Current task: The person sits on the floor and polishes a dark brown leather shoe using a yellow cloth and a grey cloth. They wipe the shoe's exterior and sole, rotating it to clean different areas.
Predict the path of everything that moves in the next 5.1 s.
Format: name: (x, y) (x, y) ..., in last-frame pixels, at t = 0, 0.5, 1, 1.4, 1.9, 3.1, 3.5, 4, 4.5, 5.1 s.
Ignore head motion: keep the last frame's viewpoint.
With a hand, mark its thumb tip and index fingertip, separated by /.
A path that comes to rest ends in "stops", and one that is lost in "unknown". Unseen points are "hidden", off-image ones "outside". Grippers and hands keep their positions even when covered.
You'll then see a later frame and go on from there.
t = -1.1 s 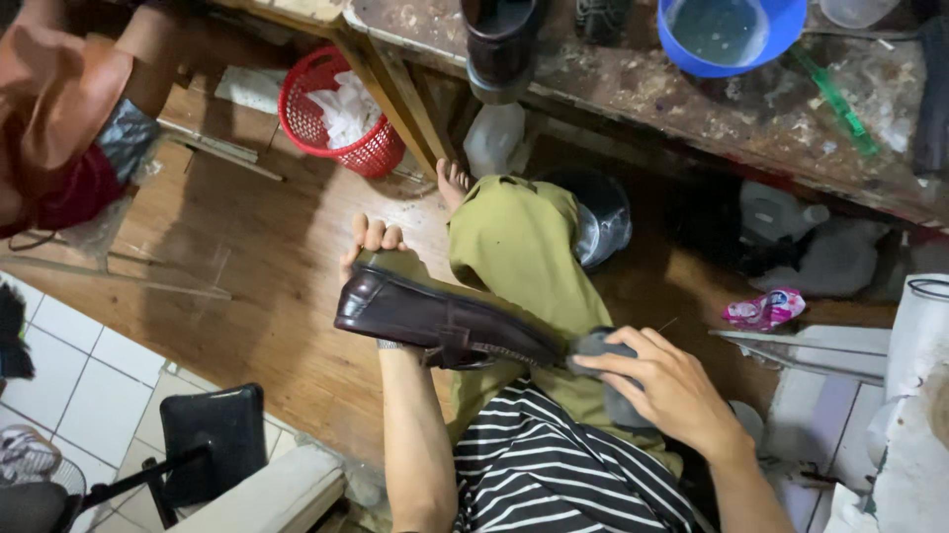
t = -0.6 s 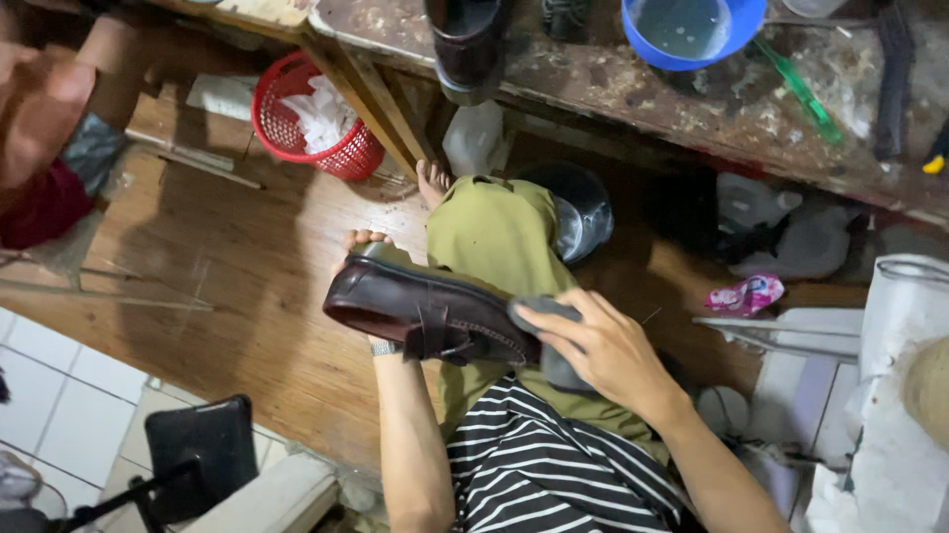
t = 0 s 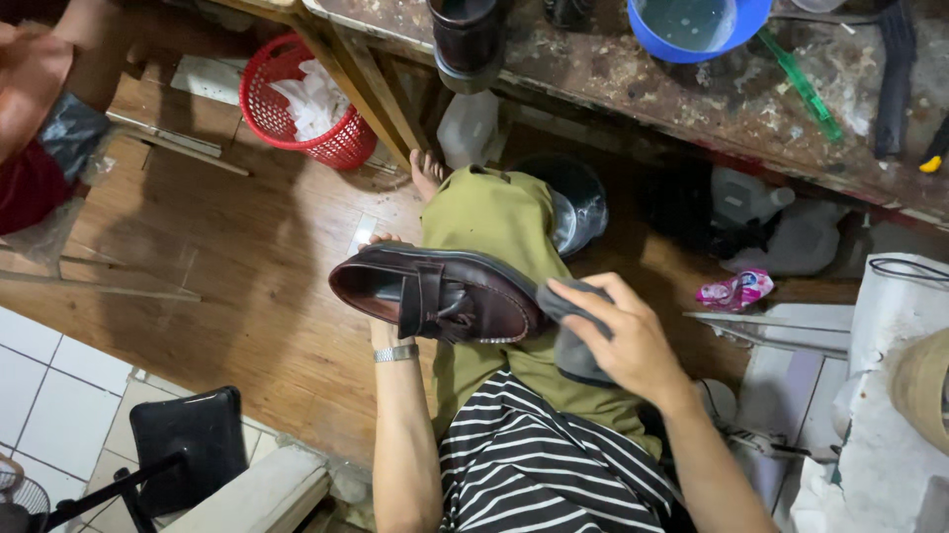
dark brown leather loafer: (436, 296) (443, 290) (449, 252) (447, 242) (465, 237) (493, 182) (493, 192) (465, 199) (468, 214) (461, 232)
grey and yellow polishing cloth: (578, 329) (625, 348) (584, 294) (563, 306) (558, 312) (592, 304) (545, 309) (576, 320) (622, 317) (621, 341)
left hand: (348, 251)/(363, 236) (331, 257)/(353, 234) (385, 285)/(349, 241) (397, 268)/(349, 245) (446, 266)/(342, 252) (487, 208)/(408, 172) (487, 213)/(404, 188) (424, 204)/(366, 202) (385, 211)/(355, 213) (378, 215)/(345, 205)
right hand: (569, 333)/(554, 303) (615, 345)/(601, 310) (561, 293)/(587, 242) (555, 327)/(547, 310) (540, 331)/(537, 302) (583, 302)/(610, 254) (560, 332)/(532, 297) (578, 320)/(563, 290) (624, 311)/(609, 285) (613, 315)/(605, 298)

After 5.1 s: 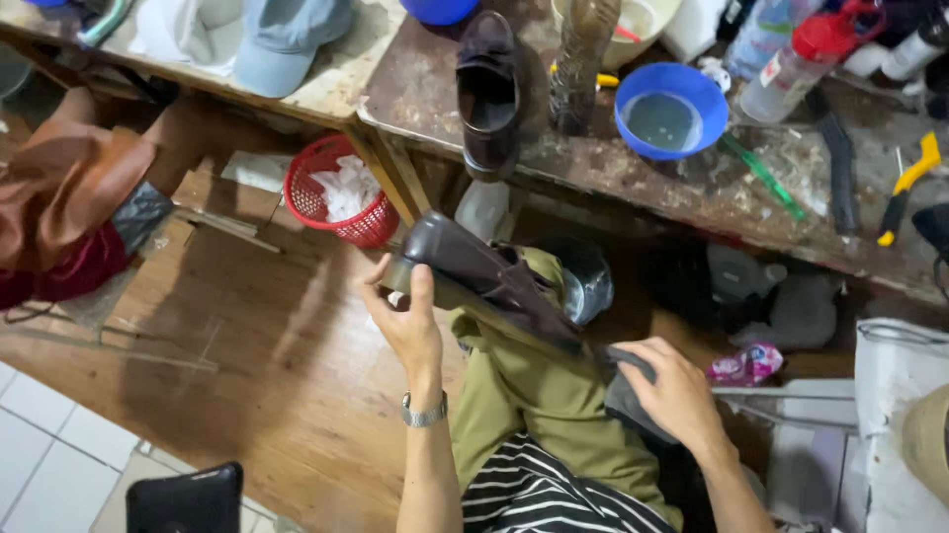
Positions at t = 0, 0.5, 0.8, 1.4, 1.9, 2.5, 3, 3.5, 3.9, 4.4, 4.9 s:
dark brown leather loafer: (486, 287) (489, 264) (517, 287) (553, 317) (538, 343) (544, 374) (539, 396) (550, 381) (551, 364) (555, 366) (567, 370)
grey and yellow polishing cloth: (632, 392) (520, 315) (576, 424) (663, 360) (668, 352) (597, 372) (588, 363) (668, 375) (656, 403) (633, 310) (664, 315)
left hand: (418, 272)/(389, 264) (501, 293)/(436, 264) (491, 303)/(440, 267) (524, 322)/(494, 256) (499, 316)/(499, 248) (530, 344)/(547, 285) (493, 300)/(533, 294) (516, 291)/(546, 272) (513, 274)/(549, 264) (528, 268)/(561, 259) (545, 268)/(573, 265)
right hand: (623, 367)/(615, 352) (534, 315)/(518, 284) (570, 404)/(554, 380) (674, 362)/(674, 336) (676, 350)/(630, 348) (635, 361)/(582, 371) (608, 362)/(592, 329) (688, 370)/(684, 335) (648, 389)/(632, 365) (567, 351)/(574, 352) (600, 353)/(592, 355)

